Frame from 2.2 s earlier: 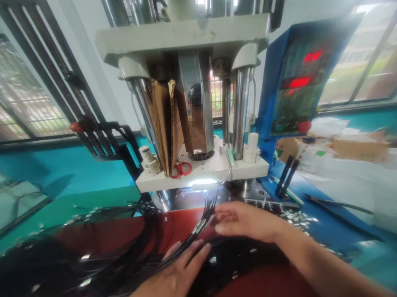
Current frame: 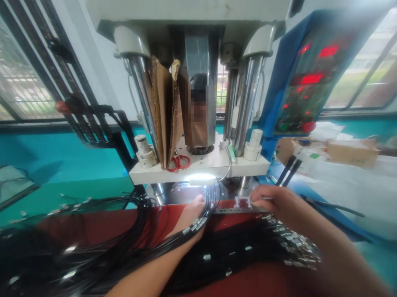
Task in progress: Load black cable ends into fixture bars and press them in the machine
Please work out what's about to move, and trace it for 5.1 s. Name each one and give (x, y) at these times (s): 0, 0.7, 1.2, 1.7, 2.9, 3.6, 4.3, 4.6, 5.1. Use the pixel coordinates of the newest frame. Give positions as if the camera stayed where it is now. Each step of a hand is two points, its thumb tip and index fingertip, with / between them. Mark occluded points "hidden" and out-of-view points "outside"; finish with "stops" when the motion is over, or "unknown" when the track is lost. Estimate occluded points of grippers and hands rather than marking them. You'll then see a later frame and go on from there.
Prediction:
bunch of black cables with metal ends: hidden hidden hidden hidden hidden hidden hidden (205, 248) (221, 247)
right hand: (256, 202)/(257, 206) outside (253, 239)/(241, 225) (218, 248)/(213, 244) (223, 246)/(223, 248) (221, 235)/(222, 241) (220, 243)/(223, 250) (224, 260)/(227, 254) (234, 249)/(223, 244)

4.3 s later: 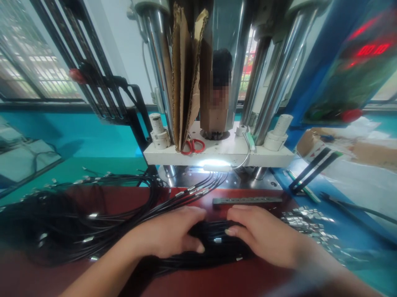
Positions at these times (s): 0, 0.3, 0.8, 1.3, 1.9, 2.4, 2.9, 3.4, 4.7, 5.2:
bunch of black cables with metal ends: hidden (217, 230) (233, 232) (232, 218) (223, 210) (221, 213) (213, 213) (235, 216) (280, 207) (261, 208)
left hand: (202, 247)/(201, 237) (203, 244)/(201, 241) (243, 246)/(239, 241) (230, 243)/(230, 237) (227, 232)/(224, 223) (229, 238)/(224, 230) (225, 238)/(223, 228) (233, 249)/(229, 235) (288, 207)/(288, 189) (261, 196)/(263, 190)
right hand: (232, 228)/(235, 235) (235, 245)/(239, 240) (247, 236)/(235, 230) (247, 238)/(237, 212) (296, 159)/(276, 148) (249, 196)/(246, 170) (247, 201)/(243, 172) (262, 169)/(254, 156) (273, 180)/(266, 188) (258, 171)/(247, 159)

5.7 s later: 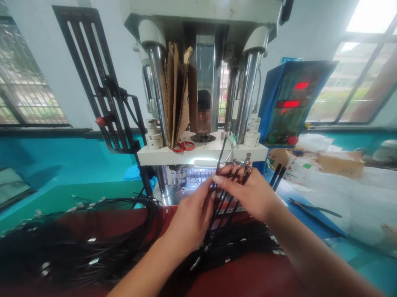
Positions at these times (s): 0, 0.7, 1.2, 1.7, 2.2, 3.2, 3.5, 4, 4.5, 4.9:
bunch of black cables with metal ends: (220, 208) (225, 209) (233, 238) (241, 247) (243, 259) (230, 260) (237, 261) (240, 262) (230, 251) (235, 256)
slotted metal fixture bar: (216, 204) (216, 204) (216, 204) (216, 204) (232, 209) (261, 228) (263, 230) (257, 226) (261, 230) (257, 231)
left hand: (215, 196)/(218, 179) (222, 211)/(222, 211) (240, 234)/(247, 240) (248, 236)/(249, 233) (253, 261)/(245, 254) (249, 259)/(240, 260) (259, 259)/(251, 276) (260, 260)/(258, 278) (247, 240)/(244, 252) (253, 251)/(250, 258)
right hand: (217, 178)/(216, 182) (230, 166)/(229, 175) (220, 198)/(222, 206) (224, 208)/(220, 209) (245, 211)/(243, 207) (261, 234)/(247, 236) (264, 235)/(248, 231) (261, 239)/(249, 233) (264, 236)/(252, 233) (261, 238)/(249, 235)

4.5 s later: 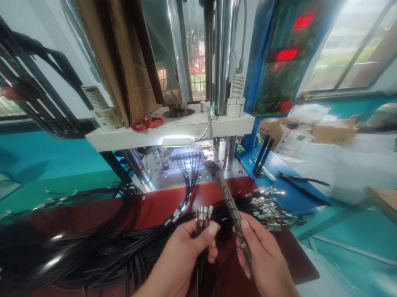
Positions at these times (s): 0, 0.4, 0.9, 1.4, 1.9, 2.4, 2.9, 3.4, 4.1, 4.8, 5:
bunch of black cables with metal ends: (202, 239) (210, 241) (210, 241) (207, 241) (203, 241) (208, 244) (208, 244) (210, 244) (206, 243) (205, 241) (193, 244)
slotted metal fixture bar: (234, 216) (231, 217) (225, 218) (225, 220) (229, 225) (228, 224) (226, 224) (224, 226) (228, 228) (223, 232) (229, 231)
left hand: (220, 226)/(219, 237) (229, 235)/(227, 241) (230, 235)/(226, 252) (226, 232)/(225, 243) (222, 234)/(215, 235) (225, 237)/(225, 250) (228, 242)/(227, 250) (231, 236)/(225, 249) (225, 232)/(223, 247) (227, 232)/(222, 246) (210, 221)/(210, 233)
right hand: (243, 218)/(233, 213) (239, 220)/(230, 215) (236, 222)/(228, 217) (235, 225)/(227, 219) (238, 226)/(229, 222) (238, 230)/(228, 224) (237, 232)/(229, 224) (236, 234)/(226, 225) (237, 231)/(226, 228) (236, 236)/(223, 228) (240, 229)/(226, 226)

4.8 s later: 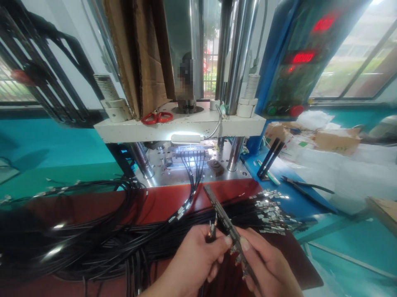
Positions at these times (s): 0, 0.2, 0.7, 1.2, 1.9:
bunch of black cables with metal ends: (210, 241) (199, 243) stops
left hand: (233, 233)/(227, 247) (217, 221)/(215, 233) (209, 218)/(219, 226) (224, 228)/(221, 245) (221, 229)/(220, 245)
right hand: (243, 238)/(227, 229) (247, 231)/(231, 227) (245, 242)/(232, 229) (249, 237)/(231, 228) (246, 241)/(228, 233)

